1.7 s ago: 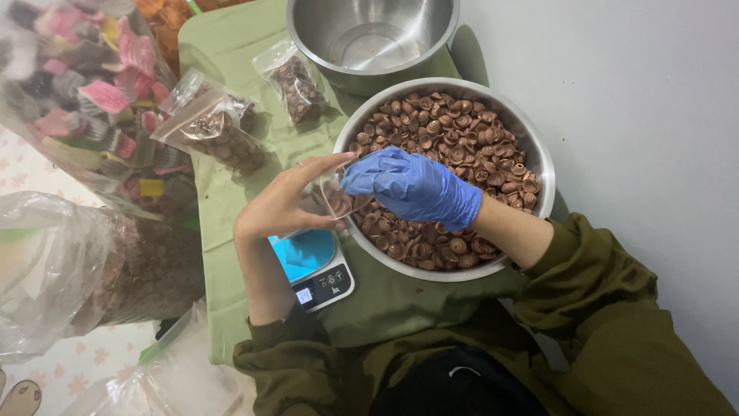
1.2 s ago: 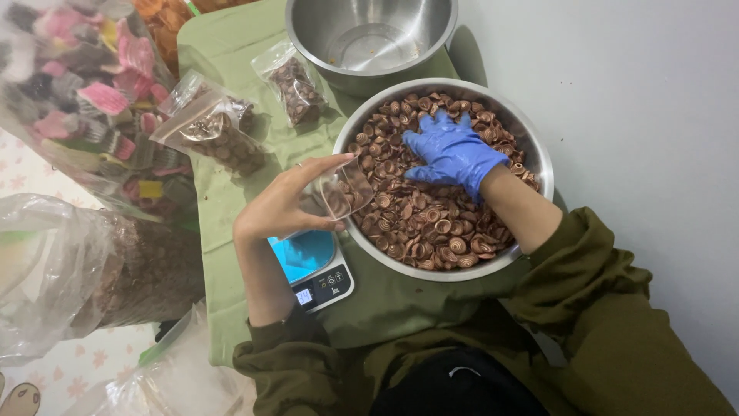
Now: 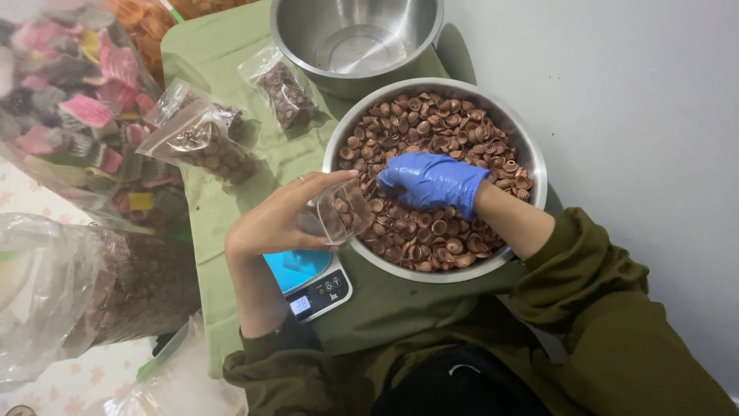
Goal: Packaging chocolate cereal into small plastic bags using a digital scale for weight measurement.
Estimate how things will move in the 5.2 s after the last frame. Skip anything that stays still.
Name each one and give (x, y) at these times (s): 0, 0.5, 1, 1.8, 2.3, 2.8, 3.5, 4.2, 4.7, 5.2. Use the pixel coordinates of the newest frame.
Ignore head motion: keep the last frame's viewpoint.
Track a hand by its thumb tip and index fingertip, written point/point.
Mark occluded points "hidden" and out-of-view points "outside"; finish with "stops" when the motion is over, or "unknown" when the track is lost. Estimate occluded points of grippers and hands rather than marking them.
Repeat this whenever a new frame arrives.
small clear zip bag with a little chocolate cereal: (336, 214) (332, 216) (339, 212) (333, 217) (327, 216) (340, 212) (335, 213) (328, 203) (329, 198) (330, 187)
left hand: (338, 252)/(357, 172) (335, 256)/(354, 174) (337, 258)/(356, 172) (330, 269)/(352, 175) (325, 267)/(351, 175) (336, 260)/(353, 172) (329, 249)/(353, 174) (328, 248)/(343, 161) (328, 248)/(345, 159) (336, 234)/(343, 146)
right hand: (398, 200)/(390, 196) (396, 204)/(390, 191) (397, 207)/(387, 192) (395, 208)/(387, 192) (399, 208)/(389, 189) (396, 209)/(387, 192) (400, 217)/(374, 190) (403, 225)/(382, 206) (388, 207)/(380, 195) (361, 160)/(347, 152)

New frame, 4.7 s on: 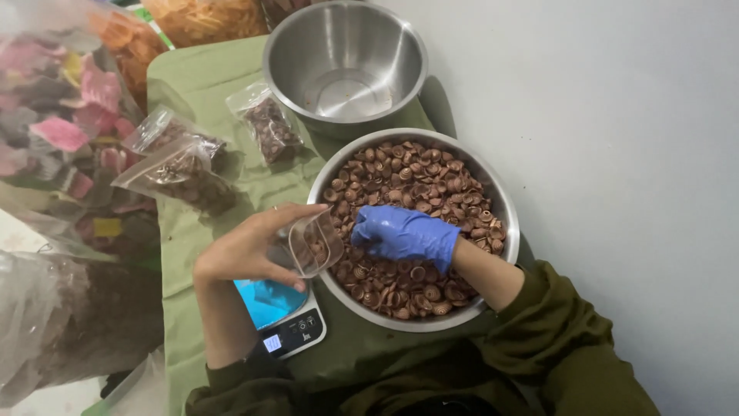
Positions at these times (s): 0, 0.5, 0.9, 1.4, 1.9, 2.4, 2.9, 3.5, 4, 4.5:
left hand: (304, 296)/(325, 207) (312, 283)/(324, 194) (312, 288)/(328, 197) (312, 289)/(327, 200) (305, 291)/(321, 204) (303, 291)/(319, 210) (305, 294)/(321, 210) stops
right hand: (365, 252)/(359, 239) (341, 213)/(328, 206) (328, 252)/(314, 240) (333, 259)/(319, 240) (347, 208)/(337, 201) (369, 237)/(351, 197) (369, 263)/(365, 234) (382, 280)/(357, 249) (378, 275)/(368, 253) (376, 268)/(363, 258)

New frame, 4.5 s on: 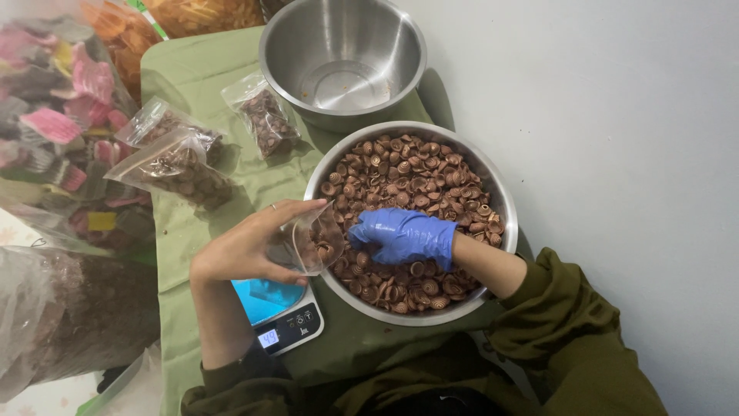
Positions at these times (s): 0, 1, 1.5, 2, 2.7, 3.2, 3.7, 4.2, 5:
right hand: (374, 261)/(362, 251) (342, 197)/(344, 192) (344, 224)/(325, 223) (342, 241)/(323, 234) (343, 253)/(322, 242) (353, 258)/(322, 244) (361, 261)/(322, 246) (352, 260)/(319, 247) (338, 247)/(330, 238)

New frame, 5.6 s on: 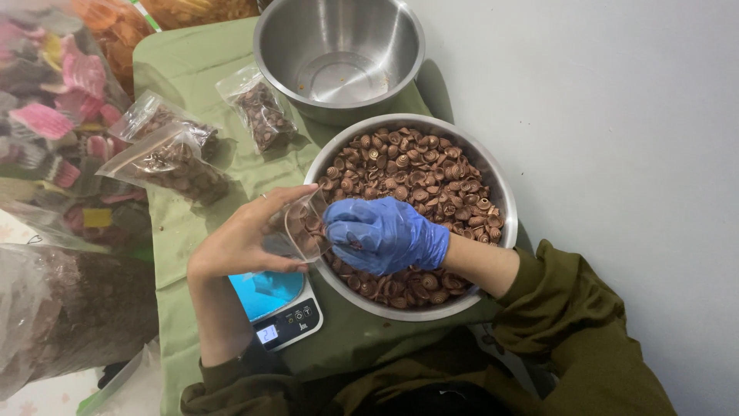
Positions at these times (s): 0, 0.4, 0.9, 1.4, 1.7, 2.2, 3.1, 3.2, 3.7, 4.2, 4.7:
small clear zip bag with a little chocolate cereal: (299, 229) (284, 230) (246, 241) (241, 249) (247, 250) (253, 254) stops
left hand: (309, 274)/(318, 188) (308, 268)/(309, 184) (275, 253)/(167, 202) (286, 270)/(162, 214) (297, 285)/(161, 224) (305, 291)/(160, 234) (308, 289)/(194, 215) (304, 283)/(192, 212) (265, 320)/(159, 230) (137, 255)/(166, 223) (175, 238)/(188, 220)
right hand: (331, 244)/(326, 227) (327, 256)/(308, 237) (338, 225)/(325, 214) (338, 216)/(332, 208) (340, 219)/(332, 211) (337, 218)/(328, 211) (364, 279)/(318, 237) (352, 276)/(322, 254) (353, 266)/(334, 254) (351, 261)/(342, 253) (353, 248)/(343, 242)

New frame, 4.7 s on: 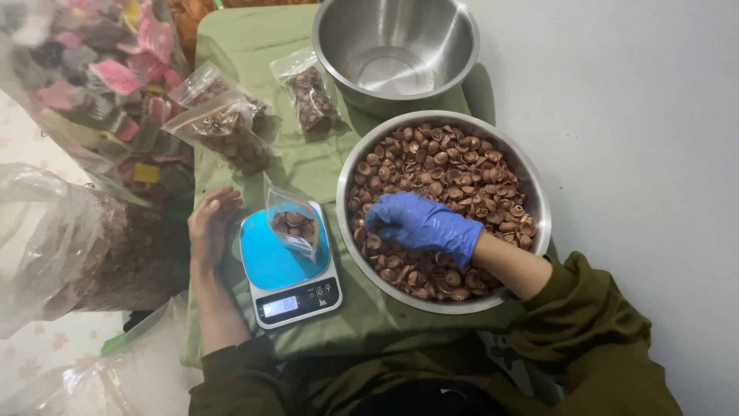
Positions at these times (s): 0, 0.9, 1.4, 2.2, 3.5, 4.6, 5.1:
handful of chocolate cereal pieces: hidden hidden hidden hidden hidden (408, 182) (413, 198)
right hand: (380, 234)/(371, 227) (316, 197)/(308, 174) (287, 227)/(271, 227) (393, 268)/(364, 216) (399, 236)/(391, 226) (408, 168)/(394, 167) (400, 179)/(393, 174)

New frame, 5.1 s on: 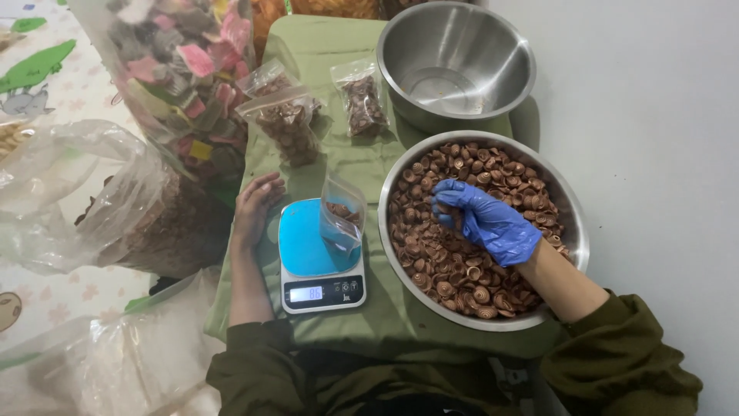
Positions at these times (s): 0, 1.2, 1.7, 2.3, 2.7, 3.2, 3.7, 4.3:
handful of chocolate cereal pieces: (450, 213) (390, 161) (347, 190) (337, 208) hidden hidden hidden hidden
right hand: (441, 193)/(434, 187) (410, 96)/(395, 135) (345, 126)/(339, 169) (321, 168)/(319, 175) (306, 185)/(302, 184) (369, 163)/(359, 180) (441, 209)/(438, 192) (476, 236)/(491, 187)

